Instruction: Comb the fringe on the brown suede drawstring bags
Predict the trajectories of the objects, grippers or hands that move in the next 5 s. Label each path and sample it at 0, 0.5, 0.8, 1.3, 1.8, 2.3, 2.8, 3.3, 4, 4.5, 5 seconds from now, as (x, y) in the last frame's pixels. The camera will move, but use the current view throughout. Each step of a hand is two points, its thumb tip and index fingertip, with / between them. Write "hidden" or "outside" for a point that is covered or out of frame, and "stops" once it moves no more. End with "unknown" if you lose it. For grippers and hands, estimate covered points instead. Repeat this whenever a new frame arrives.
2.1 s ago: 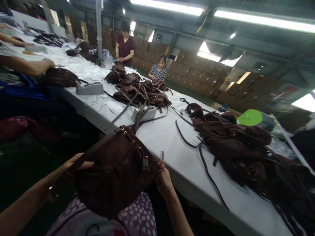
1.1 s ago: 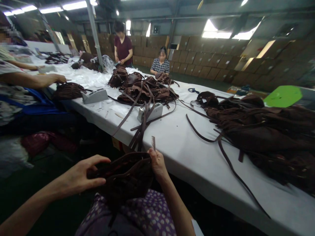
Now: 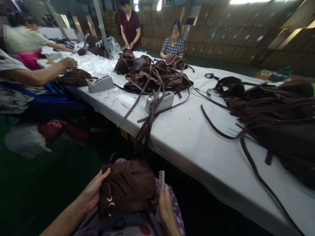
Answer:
brown suede fringed drawstring bag: (128, 187) (131, 184) (126, 195) (128, 188) (121, 192) (121, 194) (126, 196) (112, 195) (116, 196) (115, 194) (117, 198)
small gray comb: (161, 184) (119, 185) (141, 173) (123, 180) (182, 187) (156, 176) (167, 183) (188, 178) (163, 174) (129, 182) (173, 176)
left hand: (114, 169)/(115, 164) (119, 168)/(125, 170) (116, 174)/(119, 171) (115, 169)/(118, 168) (104, 175)/(107, 174) (107, 181)/(107, 179) (110, 181)/(113, 178) (93, 173)/(97, 172) (97, 181)/(100, 177) (102, 176)/(103, 174) (100, 176)/(102, 176)
right hand: (163, 185)/(158, 184) (132, 194)/(126, 183) (155, 183)/(149, 174) (140, 194)/(133, 176) (187, 194)/(181, 182) (166, 192)/(156, 175) (164, 184)/(160, 174) (195, 195)/(190, 179) (178, 192)/(169, 176) (145, 197)/(136, 179) (178, 197)/(175, 178)

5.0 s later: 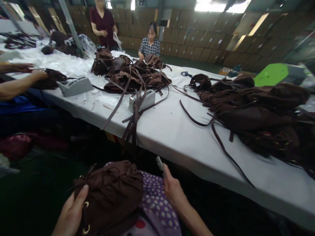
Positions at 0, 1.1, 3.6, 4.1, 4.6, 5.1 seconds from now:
small gray comb: (161, 166) (157, 166) (159, 177) (87, 200) (131, 172) (143, 166)
right hand: (167, 183)/(163, 167) (166, 176)/(158, 166) (163, 181)/(162, 172) (103, 232)/(98, 195) (143, 195)/(136, 174) (152, 185)/(147, 167)

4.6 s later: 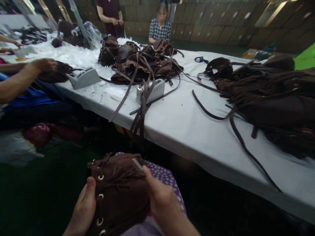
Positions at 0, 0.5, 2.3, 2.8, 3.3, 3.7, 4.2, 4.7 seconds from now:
brown suede fringed drawstring bag: (119, 191) (120, 192) (121, 187) (108, 171) (122, 183) (122, 185) (123, 184) (123, 187)
small gray comb: (139, 166) (152, 160) (159, 157) (159, 149) (138, 163) (119, 176) (177, 162) (150, 174)
right hand: (151, 190)/(144, 169) (161, 180)/(156, 162) (153, 166)/(153, 162) (151, 160)/(153, 161) unknown

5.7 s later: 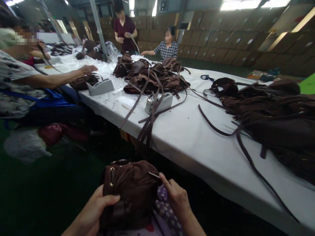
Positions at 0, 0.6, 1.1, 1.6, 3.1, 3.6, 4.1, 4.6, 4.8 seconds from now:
brown suede fringed drawstring bag: (130, 195) (131, 193) (129, 193) (125, 188) hidden hidden (98, 196) (112, 198) (109, 199)
small gray comb: (155, 176) (125, 185) (161, 166) (122, 196) hidden hidden hidden (107, 189) (137, 168)
left hand: (120, 195)/(120, 182) (124, 191)/(123, 180) (117, 198)/(111, 183) (118, 190)/(115, 177) unknown
right hand: (171, 186)/(160, 172) (148, 192)/(142, 176) (181, 180)/(170, 169) (144, 197)/(135, 183) unknown

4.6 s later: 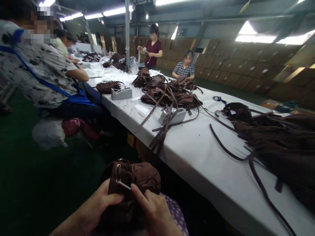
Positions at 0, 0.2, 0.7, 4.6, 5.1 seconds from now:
brown suede fringed drawstring bag: (132, 193) (128, 194) (132, 188) (129, 185) (133, 194)
small gray comb: (125, 186) (151, 172) (121, 184) (162, 179) (156, 184)
left hand: (125, 193)/(127, 179) (123, 190)/(124, 177) (127, 191)/(127, 175) (110, 151)/(118, 156) (128, 194)/(128, 168)
right hand: (145, 199)/(136, 181) (157, 183)/(157, 170) (133, 205)/(132, 182) (155, 191)/(154, 180) (149, 189)/(148, 184)

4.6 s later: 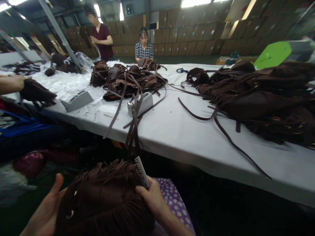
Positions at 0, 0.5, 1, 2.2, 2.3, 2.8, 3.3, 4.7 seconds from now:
brown suede fringed drawstring bag: (104, 200) (114, 205) (111, 191) (112, 210) (110, 209) (106, 213) (106, 215) (119, 220)
small gray comb: (142, 173) (139, 180) (152, 189) (142, 218) (141, 221) (144, 210) (148, 216) (167, 180)
left hand: (66, 178)/(86, 175) (107, 209)/(100, 183) (117, 191)/(122, 187) outside outside outside outside outside
right hand: (136, 189)/(134, 178) (132, 189)/(131, 184) (152, 180)/(149, 183) unknown

